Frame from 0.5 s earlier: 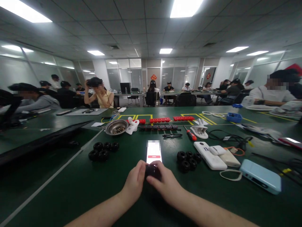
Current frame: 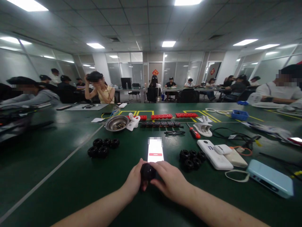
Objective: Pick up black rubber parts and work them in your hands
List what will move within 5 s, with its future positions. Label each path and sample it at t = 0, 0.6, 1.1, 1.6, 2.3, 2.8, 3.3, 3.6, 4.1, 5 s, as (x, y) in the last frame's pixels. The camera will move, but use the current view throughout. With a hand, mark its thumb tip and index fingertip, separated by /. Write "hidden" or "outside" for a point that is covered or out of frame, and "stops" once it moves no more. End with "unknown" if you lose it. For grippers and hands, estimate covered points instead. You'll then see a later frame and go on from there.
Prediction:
left hand: (143, 158)/(151, 169) (149, 162)/(153, 171) (149, 161)/(152, 167) (151, 163)/(151, 164) (151, 163)/(152, 167) (150, 163)/(150, 164) (150, 162)/(151, 163) (154, 171)/(154, 169) (154, 167)/(152, 166) (155, 168)/(153, 166)
right hand: (155, 180)/(149, 168) (155, 180)/(153, 157) (155, 181)/(153, 159) (154, 181)/(151, 163) (153, 177)/(155, 169) (151, 185)/(153, 167) (159, 178)/(150, 162) (153, 181)/(152, 170) (151, 181)/(152, 162) (151, 181)/(152, 163)

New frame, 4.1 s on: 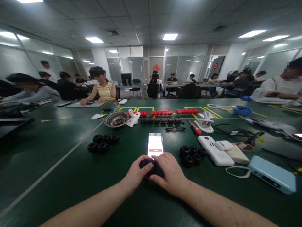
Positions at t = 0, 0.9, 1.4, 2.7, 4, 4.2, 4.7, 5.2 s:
left hand: (153, 163)/(151, 162) (154, 164)/(152, 161) (157, 168)/(154, 164) (154, 162)/(152, 162) (153, 162)/(152, 159) (151, 158)/(151, 159) stops
right hand: (150, 176)/(151, 158) (150, 176)/(151, 159) (149, 180)/(153, 162) (152, 176)/(151, 161) (152, 173)/(155, 167) (153, 175)/(150, 160) (154, 175)/(150, 160) (152, 175)/(153, 164)

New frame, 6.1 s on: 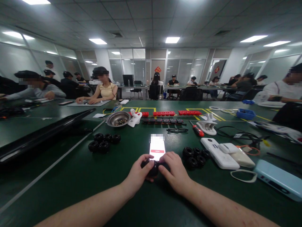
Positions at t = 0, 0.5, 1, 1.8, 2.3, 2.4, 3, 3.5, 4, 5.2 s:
right hand: (158, 166)/(160, 166) (157, 171)/(157, 162) (158, 173)/(156, 159) (156, 173)/(156, 165) (156, 172)/(156, 162) (155, 174)/(156, 166) (155, 176)/(155, 165) (154, 176)/(155, 164) (154, 178)/(154, 165) (155, 175)/(155, 166)

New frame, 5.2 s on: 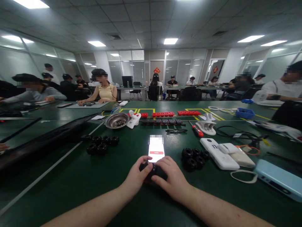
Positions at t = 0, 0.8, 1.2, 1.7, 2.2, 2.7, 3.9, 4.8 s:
left hand: (152, 163)/(151, 160) (152, 161)/(152, 161) (153, 162)/(152, 160) (154, 163)/(152, 160) (153, 161)/(151, 159) (154, 163)/(151, 160) (155, 167)/(149, 154) (154, 164)/(149, 162)
right hand: (153, 177)/(153, 168) (156, 178)/(150, 165) (155, 178)/(151, 164) (154, 178)/(152, 166) (154, 178)/(152, 165) (153, 178)/(153, 166) (155, 172)/(154, 164) (155, 177)/(155, 155)

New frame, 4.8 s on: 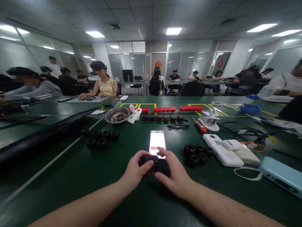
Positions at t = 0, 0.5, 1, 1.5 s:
left hand: (155, 160)/(151, 158) (157, 166)/(154, 156) stops
right hand: (156, 173)/(157, 151) (158, 170)/(158, 155) (157, 176)/(156, 159) (157, 170)/(157, 159)

